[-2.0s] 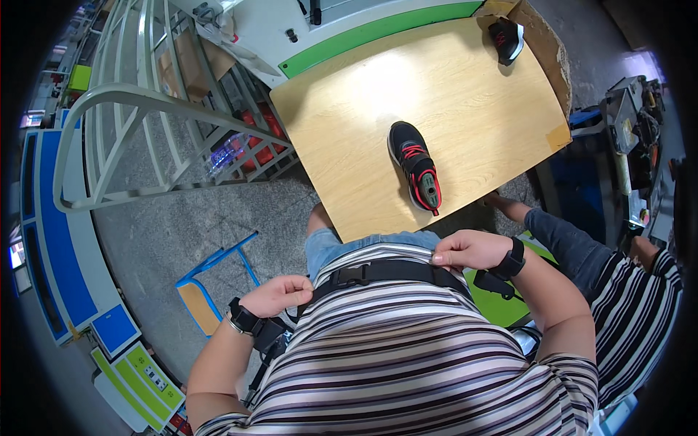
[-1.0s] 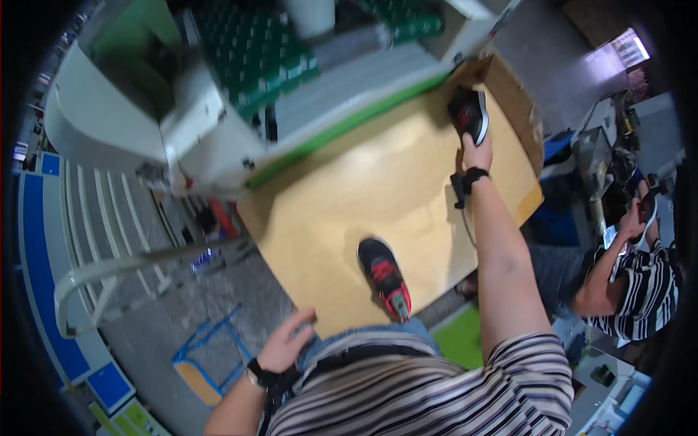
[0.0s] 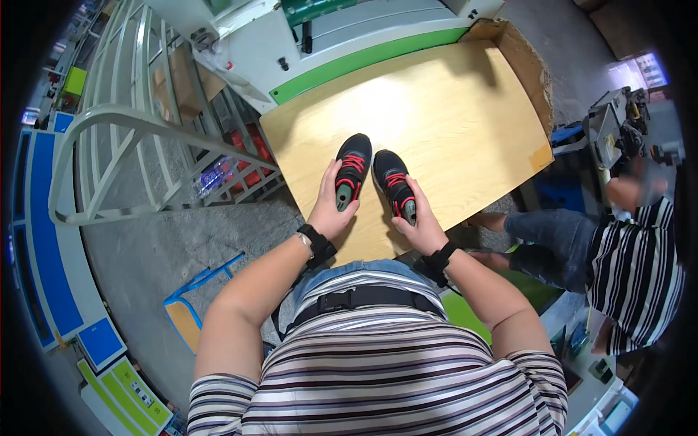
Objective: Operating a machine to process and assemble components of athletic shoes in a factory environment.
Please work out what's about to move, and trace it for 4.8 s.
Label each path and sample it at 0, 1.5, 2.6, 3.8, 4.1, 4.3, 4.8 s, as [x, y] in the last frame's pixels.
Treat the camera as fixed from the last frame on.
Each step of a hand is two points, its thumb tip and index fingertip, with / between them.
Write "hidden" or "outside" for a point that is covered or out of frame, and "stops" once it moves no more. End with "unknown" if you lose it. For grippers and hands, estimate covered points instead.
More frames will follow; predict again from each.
black sneaker with red laces: [351, 171] outside stops
black sneaker with red laces: [395, 185] outside stops
black sneaker with red laces: hidden [479, 108] [334, 165] [334, 167] [332, 170] [334, 171] [332, 162]
black sneaker with red laces: hidden hidden hidden hidden hidden [535, 155] [471, 150]
left hand: [357, 203]/[338, 160] [323, 212]/[303, 180] [332, 202]/[312, 171] [352, 198]/[327, 160] [347, 200]/[324, 162] [346, 199]/[327, 162] [335, 190]/[323, 155]
right hand: [394, 222]/[412, 178] [469, 127]/[491, 120] [340, 184]/[345, 150] [354, 203]/[348, 193] [350, 198]/[343, 194] [348, 199]/[345, 190] [471, 132]/[492, 134]

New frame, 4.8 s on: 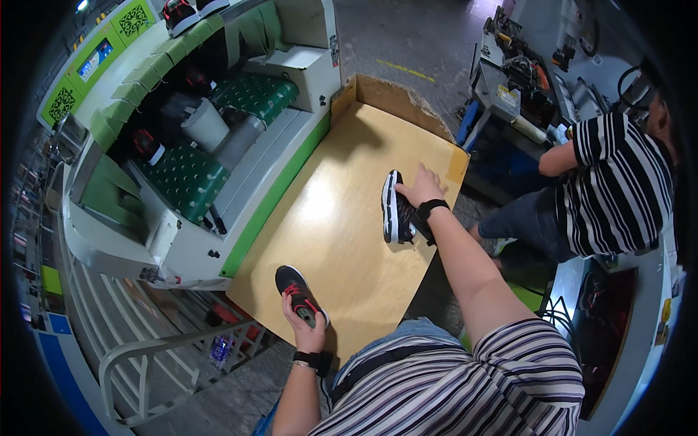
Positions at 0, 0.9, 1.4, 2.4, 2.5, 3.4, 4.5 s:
black sneaker with red laces: [299, 296] [227, 214] [166, 164] stops
black sneaker with red laces: [399, 207] [293, 129] [226, 88] stops
black sneaker with red laces: hidden hidden hidden [414, 165] [414, 165] [341, 152] [301, 336]
left hand: [316, 315]/[289, 296] [232, 226]/[197, 209] [250, 228]/[212, 218] [308, 321]/[282, 305] [308, 324]/[282, 307] [334, 322]/[309, 306] [338, 306]/[295, 294]
right hand: [391, 189]/[410, 174] [311, 139]/[323, 110] [277, 172]/[265, 137] [370, 337]/[335, 305] [371, 337]/[336, 307] [336, 159]/[363, 138] [355, 334]/[325, 304]

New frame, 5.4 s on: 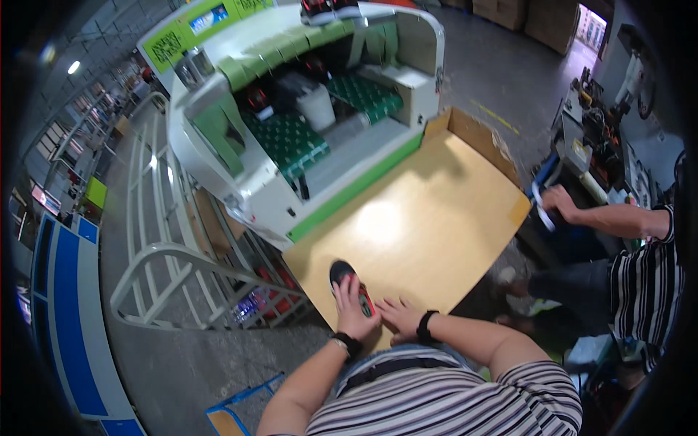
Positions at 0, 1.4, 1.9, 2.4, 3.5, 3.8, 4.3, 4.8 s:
black sneaker with red laces: [350, 288] [344, 270] [327, 176] [259, 100] stops
black sneaker with red laces: hidden [383, 240] [380, 118] [312, 67] stops
black sneaker with red laces: hidden hidden hidden hidden [416, 196] [420, 194] [419, 222] [408, 249]
left hand: [379, 310]/[353, 277] [372, 302]/[341, 274] [333, 194]/[304, 175] [342, 191]/[302, 167] [369, 321]/[347, 296] [370, 320]/[351, 295] unknown
right hand: [395, 343]/[376, 308] [400, 265]/[404, 231] [393, 143]/[411, 123] [370, 167]/[373, 131] [389, 315]/[387, 289] [389, 209]/[396, 186] [399, 251]/[404, 239] [409, 273]/[427, 254]

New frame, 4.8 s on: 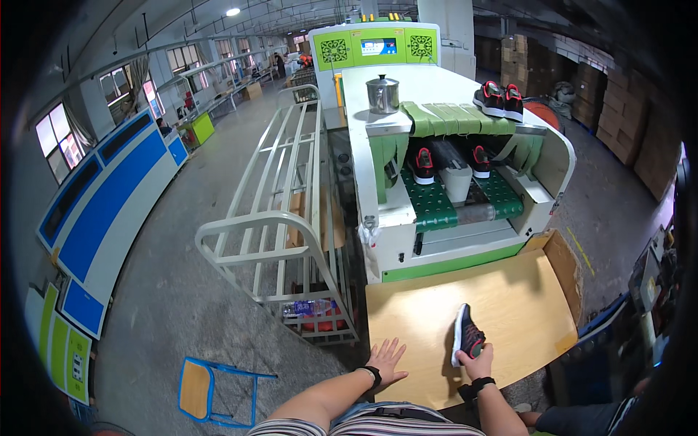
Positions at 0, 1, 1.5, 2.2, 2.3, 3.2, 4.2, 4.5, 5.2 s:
black sneaker with red laces: [467, 335] [440, 358] [438, 357] [439, 358] [439, 357] [437, 348] stops
black sneaker with red laces: hidden hidden [514, 285] [514, 285] [514, 285] [498, 318] [463, 346] stops
black sneaker with red laces: hidden hidden hidden hidden hidden hidden [575, 270] [575, 270] [537, 287]
right hand: [458, 354]/[479, 347] [438, 378]/[454, 360] [436, 377]/[451, 359] [436, 376]/[453, 358] [436, 375]/[453, 358] [488, 347]/[507, 332] [453, 366]/[478, 349] [453, 367]/[477, 351] [525, 303]/[548, 307]

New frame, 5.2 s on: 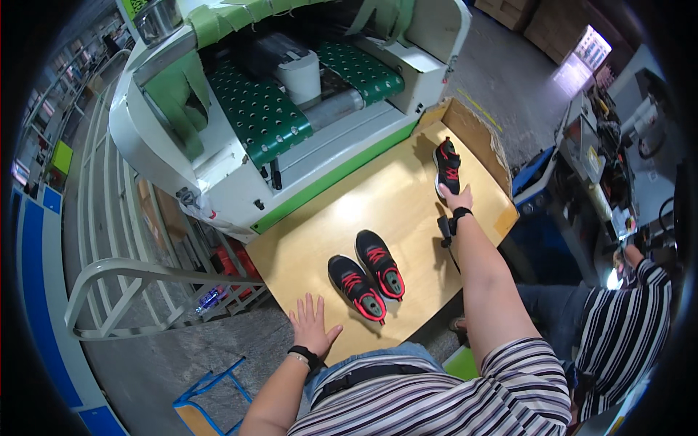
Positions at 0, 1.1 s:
black sneaker with red laces: [357, 288] [316, 290]
black sneaker with red laces: [447, 169] [376, 274]
left hand: [342, 327]/[319, 298] [324, 322]/[292, 293]
right hand: [438, 187]/[466, 183] [386, 277]/[389, 248]

